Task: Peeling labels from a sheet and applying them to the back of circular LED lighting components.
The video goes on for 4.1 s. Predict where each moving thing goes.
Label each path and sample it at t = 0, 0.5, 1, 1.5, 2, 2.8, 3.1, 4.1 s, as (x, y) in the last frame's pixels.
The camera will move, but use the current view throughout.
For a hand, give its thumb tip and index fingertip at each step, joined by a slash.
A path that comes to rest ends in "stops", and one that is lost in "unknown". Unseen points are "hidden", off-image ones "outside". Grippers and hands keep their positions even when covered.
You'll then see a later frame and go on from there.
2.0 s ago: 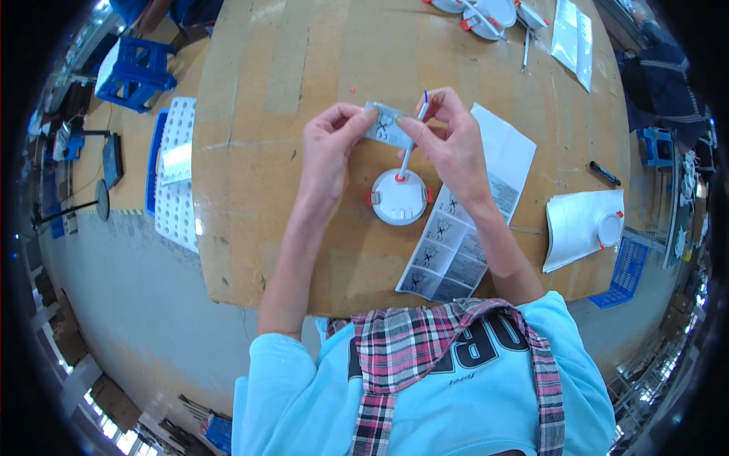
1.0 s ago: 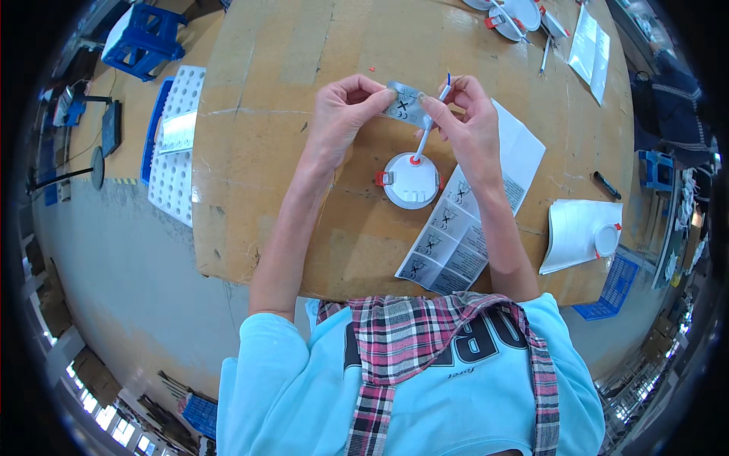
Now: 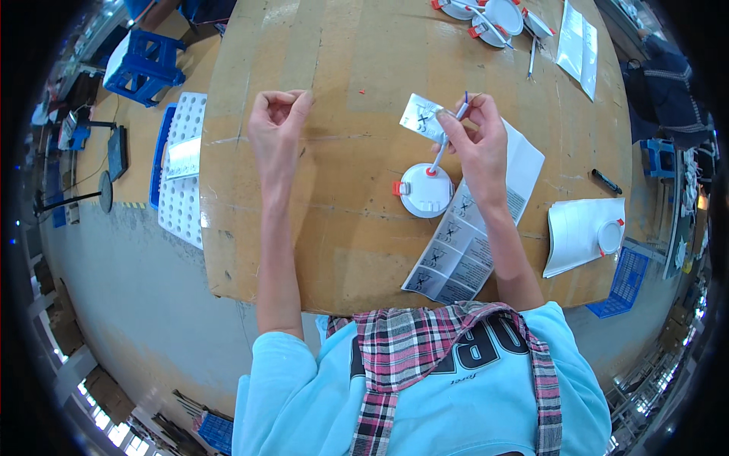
round white LED downlight with red clips and labeled cable: (426, 190) (410, 195) (397, 198) (410, 192) (370, 189) (344, 216) (378, 172) (333, 84)
long backing sheet of printed silver labels: (467, 230) (467, 230) (467, 230) (467, 230) (467, 230) (467, 230) (467, 230) (475, 212)
left hand: (326, 95)/(320, 92) (396, 117)/(400, 117) (375, 107)/(385, 110) (428, 205)/(402, 153) (331, 200)/(389, 137) (283, 222)/(376, 167) (391, 193)/(385, 138) (444, 184)/(450, 144)
right hand: (438, 116)/(451, 109) (425, 124)/(431, 116) (423, 124)/(419, 128) (424, 119)/(424, 120) (497, 94)/(450, 96) (468, 107)/(437, 114) (489, 108)/(468, 103) (521, 156)/(531, 141)

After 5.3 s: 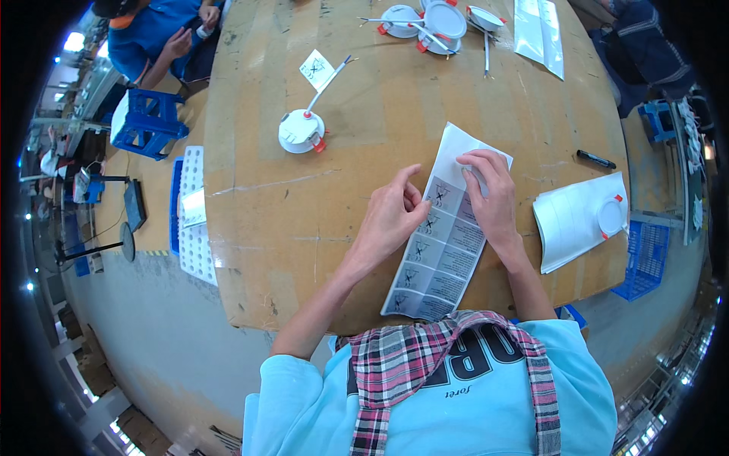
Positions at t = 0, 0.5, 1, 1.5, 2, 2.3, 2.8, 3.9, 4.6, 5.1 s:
round white LED downlight with red clips and labeled cable: (301, 131) (301, 131) (301, 131) (301, 131) (326, 146) (323, 153) (313, 144) (303, 144) stops
long backing sheet of printed silver labels: (447, 223) (422, 219) (419, 217) (423, 217) (423, 217) (423, 217) (423, 217) (433, 229) (439, 228) (435, 220)
left hand: (425, 204)/(414, 172) (402, 167)/(403, 189) (400, 167)/(405, 188) (339, 142)/(328, 134) (315, 121)/(307, 109) (313, 89)/(324, 90) (333, 154)/(312, 123) (394, 180)/(403, 189) (404, 183)/(408, 199) (409, 168)/(411, 190)
right hand: (467, 171)/(464, 160) (431, 175)/(426, 166) (425, 150)/(419, 142) (415, 131)/(409, 127) (347, 92)/(352, 99) (343, 99)/(350, 105) (382, 94)/(381, 92) (410, 195)/(415, 178) (417, 197)/(431, 191) (425, 190)/(433, 180)

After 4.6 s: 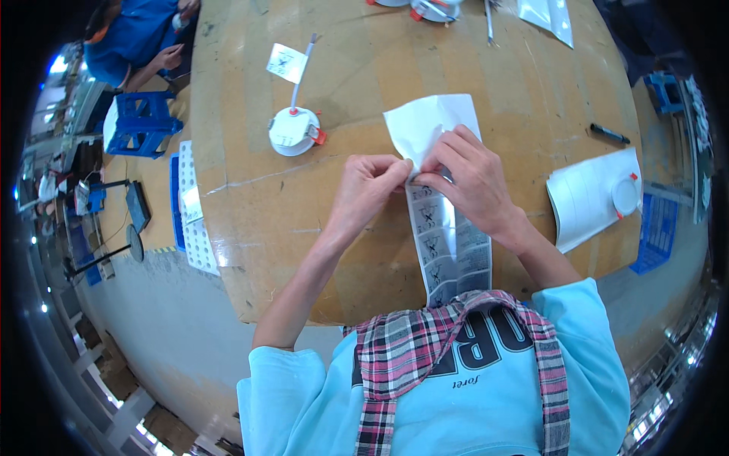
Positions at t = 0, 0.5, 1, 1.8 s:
left hand: (408, 164)/(413, 181) (412, 148)/(416, 171) (417, 156)/(420, 174) (413, 147)/(415, 168)
right hand: (423, 180)/(438, 172) (431, 171)/(440, 160) (433, 172)/(447, 163) (439, 176)/(450, 169)

